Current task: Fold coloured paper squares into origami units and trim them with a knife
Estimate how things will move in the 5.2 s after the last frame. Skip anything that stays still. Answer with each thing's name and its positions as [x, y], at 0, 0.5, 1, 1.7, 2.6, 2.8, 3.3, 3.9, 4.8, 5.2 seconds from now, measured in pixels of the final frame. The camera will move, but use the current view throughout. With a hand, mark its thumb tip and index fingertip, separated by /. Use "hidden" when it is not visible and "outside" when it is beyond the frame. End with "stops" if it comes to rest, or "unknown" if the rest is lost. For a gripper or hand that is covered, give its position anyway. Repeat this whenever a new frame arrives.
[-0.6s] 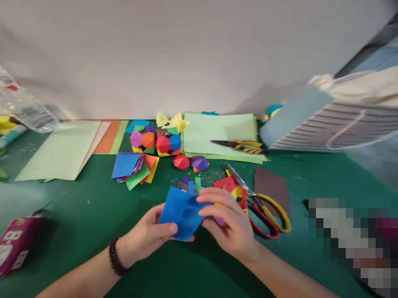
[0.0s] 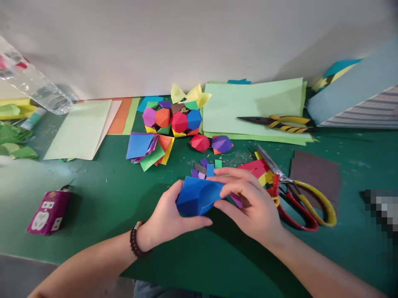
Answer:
blue paper sheet: [199, 196] [195, 188] [200, 208] [225, 242] [214, 228] stops
left hand: [214, 224]/[197, 189] [206, 211]/[184, 180] [213, 222]/[194, 216] [204, 283]/[208, 245] [199, 257]/[215, 240] [200, 257]/[213, 238] [200, 251]/[210, 235] [201, 252]/[207, 235] [199, 251]/[208, 233] [203, 257]/[208, 235]
right hand: [216, 200]/[224, 198] [216, 195]/[220, 171] [219, 213]/[222, 214] unknown

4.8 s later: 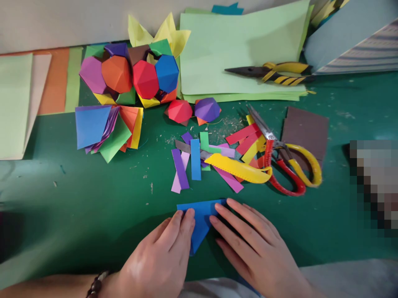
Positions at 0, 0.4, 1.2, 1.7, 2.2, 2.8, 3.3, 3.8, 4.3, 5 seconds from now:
left hand: [185, 251]/[193, 225] [190, 252]/[193, 225] [193, 251]/[194, 224] [195, 247]/[194, 224] [194, 249]/[195, 224] [191, 251]/[194, 224] [194, 249]/[193, 226] [192, 248]/[194, 224] [190, 247]/[195, 226] [188, 247]/[193, 230]
right hand: [223, 237]/[208, 221] [222, 235]/[208, 219] [221, 240]/[204, 222] [222, 238]/[204, 223] [223, 235]/[205, 222] [225, 234]/[206, 222] [238, 218]/[226, 211] [229, 206]/[226, 212] [220, 221]/[216, 224] [204, 255]/[196, 250]

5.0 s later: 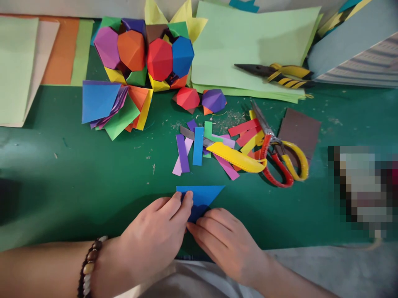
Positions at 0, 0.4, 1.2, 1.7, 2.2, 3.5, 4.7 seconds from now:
blue paper sheet: [199, 200] [199, 200] [199, 201] [199, 199] [199, 199] [212, 229] [201, 198]
left hand: [183, 223]/[188, 210] [182, 226]/[191, 207] [184, 223]/[190, 209] [190, 222]/[191, 206] [189, 223]/[190, 207] [187, 235]/[193, 229] [182, 213]/[185, 209]
right hand: [196, 231]/[189, 228] [211, 214]/[204, 212] [196, 237]/[189, 237] [214, 198]/[212, 200] [228, 184]/[227, 187] [226, 222]/[208, 219] [202, 204]/[212, 208]

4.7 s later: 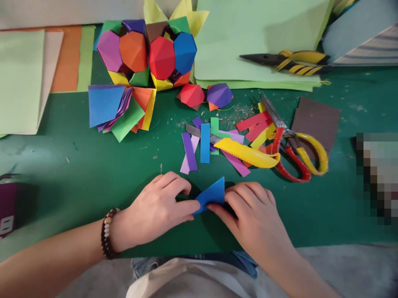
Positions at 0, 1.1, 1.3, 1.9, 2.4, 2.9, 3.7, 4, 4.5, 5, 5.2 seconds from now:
blue paper sheet: [211, 195] [210, 191] [211, 191] [210, 196] [202, 209] [188, 180] [162, 158] [126, 142] [141, 148] [137, 147] [136, 146]
yellow utility knife: [238, 150] [238, 150] [238, 150] [238, 150] [224, 145] [270, 119] [223, 155] [222, 160] [220, 156] [222, 152] [226, 153]
left hand: [192, 212]/[194, 207] [197, 225]/[210, 211] [198, 231]/[212, 209] [199, 254]/[212, 209] [200, 234]/[214, 200] [190, 174]/[179, 162] [181, 155]/[186, 150] [139, 135]/[148, 135] [168, 147]/[164, 142] [164, 145]/[160, 143] [163, 145]/[158, 143]
right hand: [212, 202]/[222, 206] [225, 204]/[225, 213] [216, 210]/[217, 219] [212, 222]/[207, 223] [223, 149]/[227, 137] [284, 126]/[277, 108] [210, 167]/[207, 149] [223, 163]/[221, 149] [214, 157]/[218, 143] [219, 156]/[220, 142] [223, 156]/[223, 141]

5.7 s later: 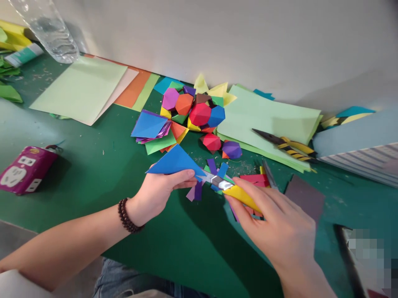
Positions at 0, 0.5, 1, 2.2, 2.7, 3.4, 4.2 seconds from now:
blue paper sheet: [177, 163] [182, 164] [183, 164] [186, 170] [188, 170] [192, 174] [190, 174]
yellow utility knife: [234, 192] [230, 194] [236, 194] [236, 195] [230, 194] [231, 192] [251, 179]
left hand: [197, 172]/[191, 169] [195, 166]/[193, 169] [197, 168]/[194, 171] [202, 177]/[199, 178] stops
right hand: [232, 194]/[235, 180] [229, 195]/[233, 183] [235, 195]/[238, 183] [233, 197]/[236, 184] [227, 194]/[232, 182] [227, 192]/[230, 180] [247, 184]/[254, 172]

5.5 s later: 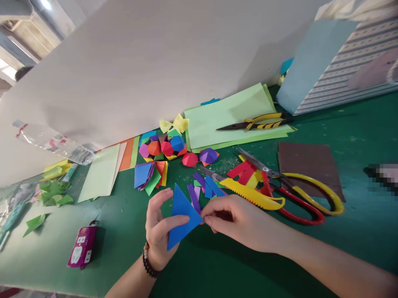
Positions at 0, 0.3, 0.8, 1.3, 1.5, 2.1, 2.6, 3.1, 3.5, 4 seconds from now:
blue paper sheet: [183, 216] [181, 215] [176, 187] [171, 178] [166, 175] [180, 175] stops
scissors with red and yellow handles: [280, 180] [280, 180] [264, 175] [306, 156] [224, 183] [231, 197] [231, 196] [231, 196] [232, 196] [239, 190]
left hand: [184, 219]/[189, 221] [183, 219]/[188, 220] [191, 195]/[188, 207] [184, 188]/[175, 194] [180, 182]/[170, 197] [192, 179]/[196, 180] stops
right hand: [204, 215]/[204, 231] [200, 218]/[206, 230] [271, 178]/[257, 171] [279, 173]/[276, 146] [217, 204]/[206, 183] [216, 211]/[210, 201] [214, 210]/[215, 202] [214, 211]/[215, 200] [216, 210]/[215, 200] [220, 201]/[220, 190]

